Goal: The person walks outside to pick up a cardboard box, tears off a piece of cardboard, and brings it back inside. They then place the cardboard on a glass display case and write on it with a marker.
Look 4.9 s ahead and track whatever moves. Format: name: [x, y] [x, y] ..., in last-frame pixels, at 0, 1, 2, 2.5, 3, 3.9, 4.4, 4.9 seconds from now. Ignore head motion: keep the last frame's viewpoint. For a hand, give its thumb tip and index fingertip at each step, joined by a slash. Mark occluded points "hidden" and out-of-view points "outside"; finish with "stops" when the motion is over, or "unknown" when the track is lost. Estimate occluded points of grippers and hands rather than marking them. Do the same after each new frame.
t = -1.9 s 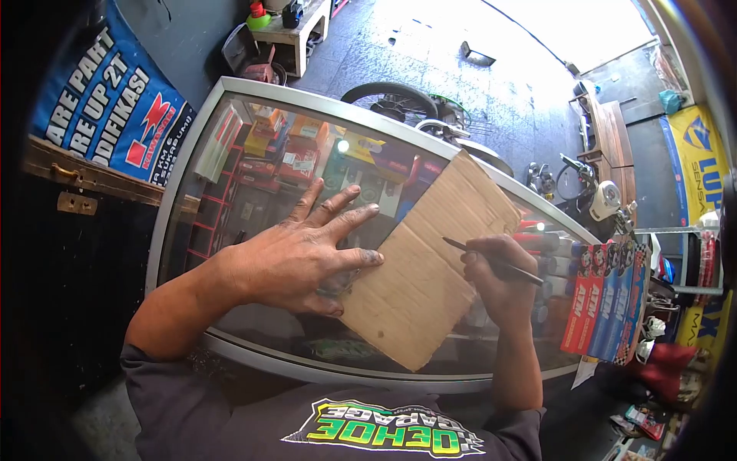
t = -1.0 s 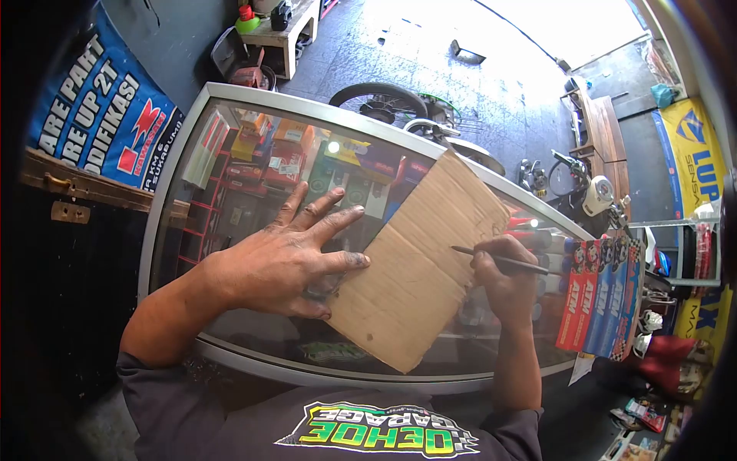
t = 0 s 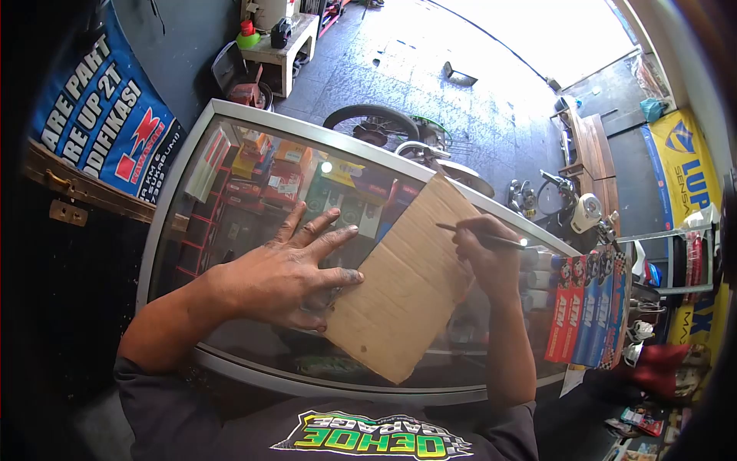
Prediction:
black marker pen: [481, 236] [490, 246] [498, 217] [497, 202] [497, 233] [484, 238] [492, 231] [492, 232]
right hand: [465, 230]/[461, 225] [474, 237]/[470, 232] [484, 209]/[479, 205] [482, 191]/[477, 189] [480, 223]/[473, 214] [470, 224]/[468, 217] stops

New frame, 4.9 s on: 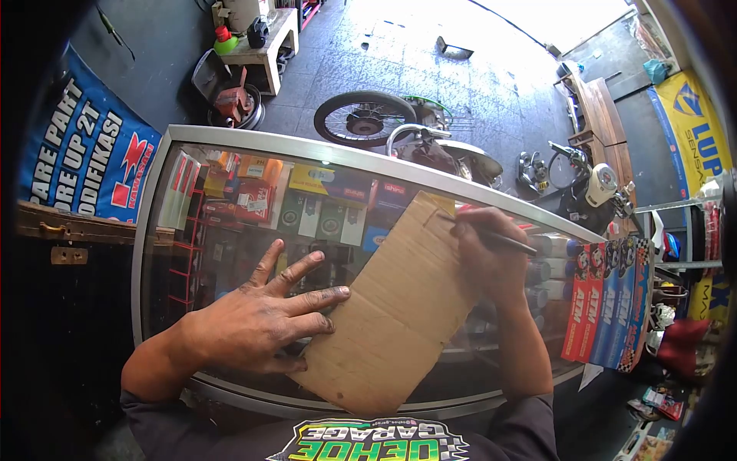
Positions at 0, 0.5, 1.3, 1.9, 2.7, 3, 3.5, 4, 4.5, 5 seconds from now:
brown cardboard piece: hidden hidden [394, 309] [394, 314] [315, 262] [319, 263] [319, 262] [319, 261] [319, 260] hidden
black marker pen: [489, 235] [485, 239] [499, 235] [498, 248] [464, 345] [463, 332] [446, 349] [459, 332] [446, 351] [454, 346]
right hand: [459, 228]/[457, 220] [462, 227]/[459, 218] [472, 226]/[470, 217] [476, 241]/[473, 227] [444, 337]/[444, 324] [440, 325]/[444, 314] [421, 341]/[425, 332] [423, 336]/[430, 326] [430, 331]/[436, 320] [429, 336]/[435, 325]

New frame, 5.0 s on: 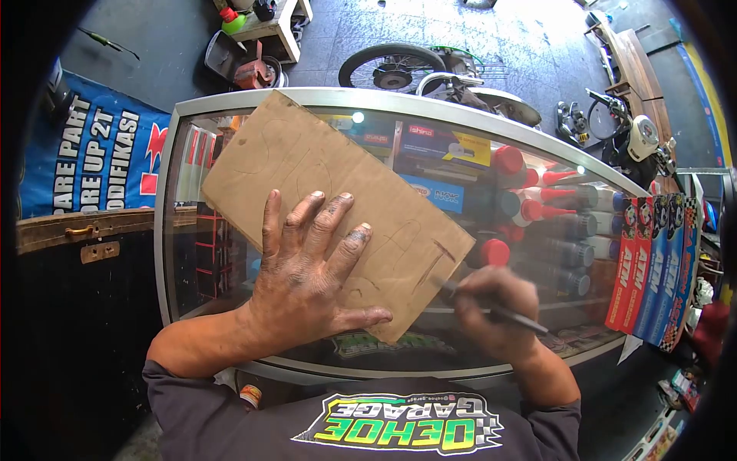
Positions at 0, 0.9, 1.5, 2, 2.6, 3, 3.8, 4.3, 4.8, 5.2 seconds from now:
brown cardboard piece: hidden hidden [336, 213] [335, 213] [334, 214] [332, 215] [341, 225] [344, 226] [315, 226] [317, 222]
black marker pen: [492, 308] [499, 289] [497, 290] [489, 299] [482, 319] [497, 306] [381, 414] [400, 402] [443, 304] [451, 288]
right hand: [464, 296]/[470, 282] [460, 295]/[465, 281] [465, 283]/[472, 268] [463, 289]/[468, 275] [459, 303]/[463, 287] [466, 299]/[472, 282] [361, 399]/[362, 384] [390, 385]/[399, 372] [417, 295]/[419, 282] [423, 277]/[429, 264]

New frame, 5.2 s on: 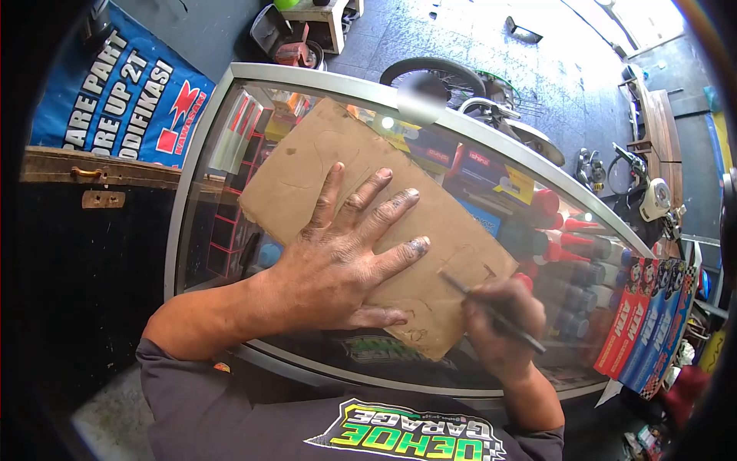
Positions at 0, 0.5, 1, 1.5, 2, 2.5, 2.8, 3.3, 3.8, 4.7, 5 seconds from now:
black marker pen: [493, 313] [487, 319] [494, 311] [511, 293] [498, 306] [517, 289] [523, 294] [528, 288] [523, 298] [520, 303] [502, 323]
right hand: [468, 299]/[477, 288] [476, 291]/[488, 279] [472, 293]/[482, 280] [473, 293]/[480, 281] [479, 288]/[489, 276] [497, 277]/[504, 269] [501, 276]/[509, 270] [503, 274]/[510, 267] [491, 294]/[497, 286] [483, 310]/[488, 297] [480, 312]/[488, 298]

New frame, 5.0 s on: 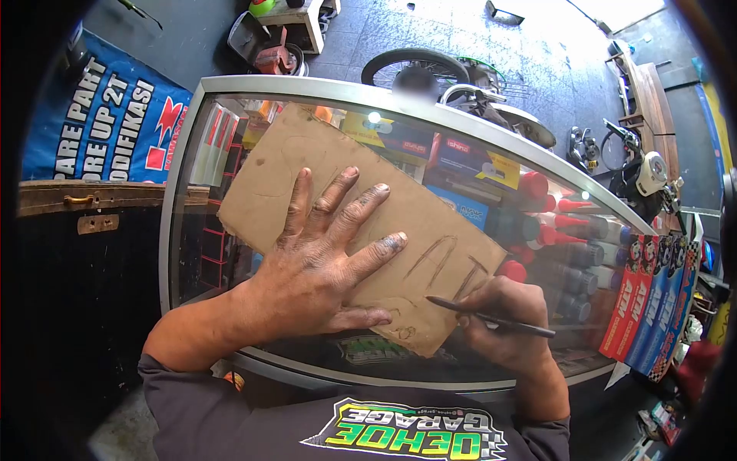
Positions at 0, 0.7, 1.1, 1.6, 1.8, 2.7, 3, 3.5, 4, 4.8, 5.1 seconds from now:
brown cardboard piece: [360, 226] [362, 225] [364, 223] [364, 225] [364, 225] [364, 225] [363, 225] [358, 224] [381, 239] hidden hidden
black marker pen: [491, 317] [514, 286] [518, 276] [518, 269] [518, 269] [521, 270] [519, 273] [507, 280] [455, 335] [449, 341] [457, 336]
left hand: [386, 316]/[395, 238] [384, 317]/[394, 240] [384, 316]/[395, 240] [384, 316]/[395, 240] [384, 317]/[395, 241] [381, 316]/[396, 241] [382, 316]/[395, 240] [365, 314]/[394, 245] [331, 290]/[346, 193] unknown
right hand: [466, 307]/[473, 292] [478, 290]/[484, 278] [488, 272]/[494, 265] [490, 258]/[494, 249] [492, 257]/[495, 250] [492, 261]/[495, 253] [493, 263]/[498, 257] [482, 274]/[494, 258] [429, 331]/[438, 318] [425, 331]/[432, 319] [424, 334]/[432, 321]

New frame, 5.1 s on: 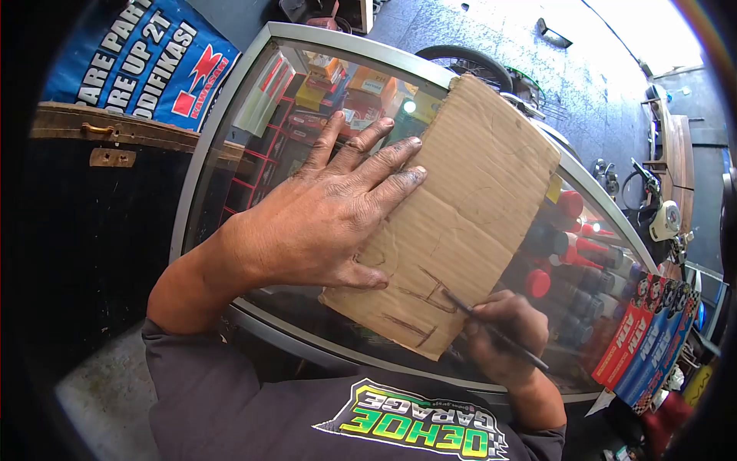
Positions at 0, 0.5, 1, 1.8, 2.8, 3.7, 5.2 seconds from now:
black marker pen: [495, 330] [498, 326] [501, 329] [506, 301] [498, 300] [502, 293] [500, 298]
right hand: [462, 324]/[475, 312] [466, 322]/[478, 312] [469, 324]/[481, 312] [483, 299]/[490, 284] [466, 305]/[470, 289] [476, 291]/[482, 274] [469, 305]/[473, 289]

